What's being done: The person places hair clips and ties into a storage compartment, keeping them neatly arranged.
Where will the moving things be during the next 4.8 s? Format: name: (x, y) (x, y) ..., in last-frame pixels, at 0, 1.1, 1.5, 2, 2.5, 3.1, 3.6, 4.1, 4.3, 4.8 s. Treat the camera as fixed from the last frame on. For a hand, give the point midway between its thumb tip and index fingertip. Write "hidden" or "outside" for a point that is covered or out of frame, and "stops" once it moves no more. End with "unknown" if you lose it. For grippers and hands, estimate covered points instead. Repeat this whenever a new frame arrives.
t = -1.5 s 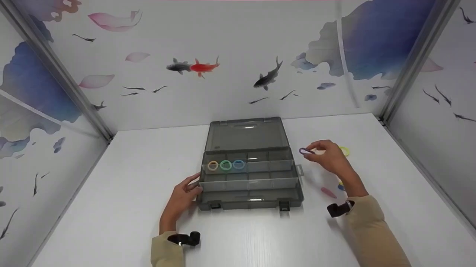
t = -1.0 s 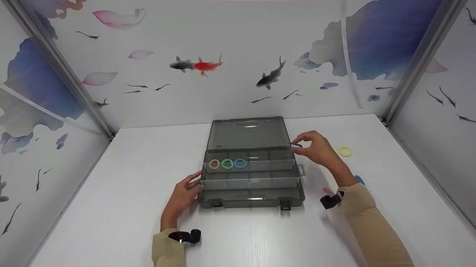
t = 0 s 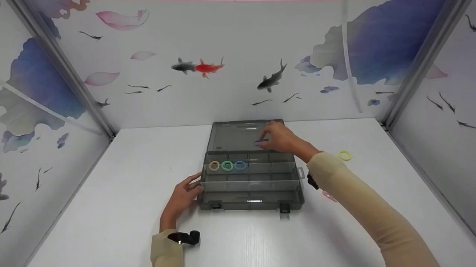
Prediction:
purple hair tie: (261, 141) (253, 160) (252, 164) (253, 168) stops
right hand: (263, 145) (257, 160) (255, 161) (262, 154) (293, 148) (294, 154) (294, 153) (306, 148) (314, 148) (323, 153)

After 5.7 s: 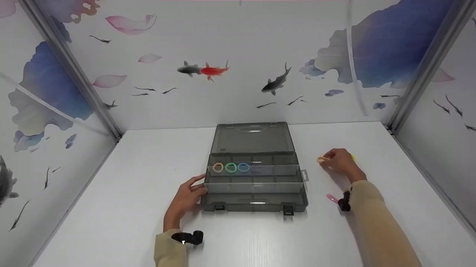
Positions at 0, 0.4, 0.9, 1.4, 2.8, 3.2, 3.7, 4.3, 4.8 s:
light orange hair tie: (323, 159) (318, 160) (311, 151) (297, 144) (269, 158) (268, 166) stops
right hand: (326, 161) (323, 161) (314, 153) (299, 148) (272, 160) (271, 162) (276, 152) (306, 144) (329, 147)

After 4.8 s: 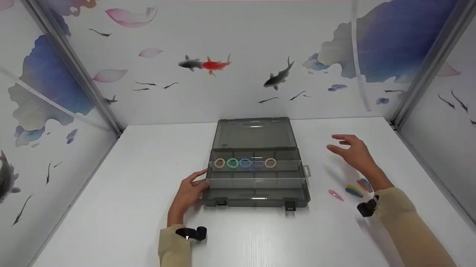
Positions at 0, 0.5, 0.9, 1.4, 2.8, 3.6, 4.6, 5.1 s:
yellow hair tie: (352, 154) (352, 154) (352, 154) (352, 154) (332, 134) (300, 140) (284, 153) (284, 161)
right hand: (332, 142) (348, 147) (353, 153) (354, 156) (333, 136) (302, 143) (287, 156) (287, 155)

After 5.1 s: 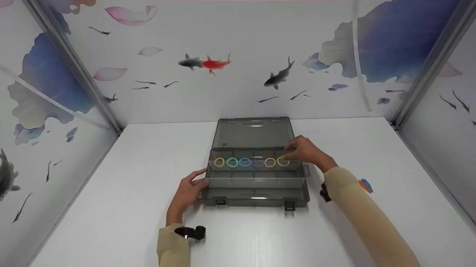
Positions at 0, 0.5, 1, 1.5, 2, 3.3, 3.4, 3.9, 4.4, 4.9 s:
right hand: (286, 155) (290, 151) (311, 161) (341, 159) (363, 167) (371, 180) (372, 180) (373, 181) stops

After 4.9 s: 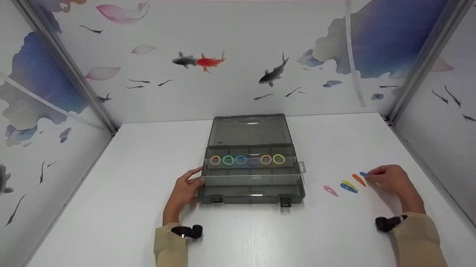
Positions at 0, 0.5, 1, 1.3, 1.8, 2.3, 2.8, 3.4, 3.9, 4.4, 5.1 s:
light blue hair clip: (364, 175) (359, 168) (346, 159) (333, 157) (312, 159) (289, 155) (257, 157) (230, 166) (221, 169) (212, 166) (209, 170)
right hand: (369, 178) (363, 171) (350, 162) (338, 159) (317, 162) (294, 159) (264, 160) (236, 168) (227, 170) (221, 168) (216, 172)

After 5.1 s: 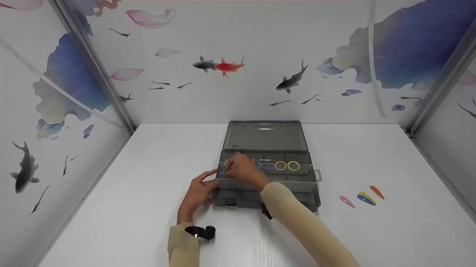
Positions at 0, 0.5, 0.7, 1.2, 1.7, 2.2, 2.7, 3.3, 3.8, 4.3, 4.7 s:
right hand: (231, 176) (230, 175) (230, 170) (247, 163) (281, 162) (322, 164) (372, 165) (380, 182) (380, 191) stops

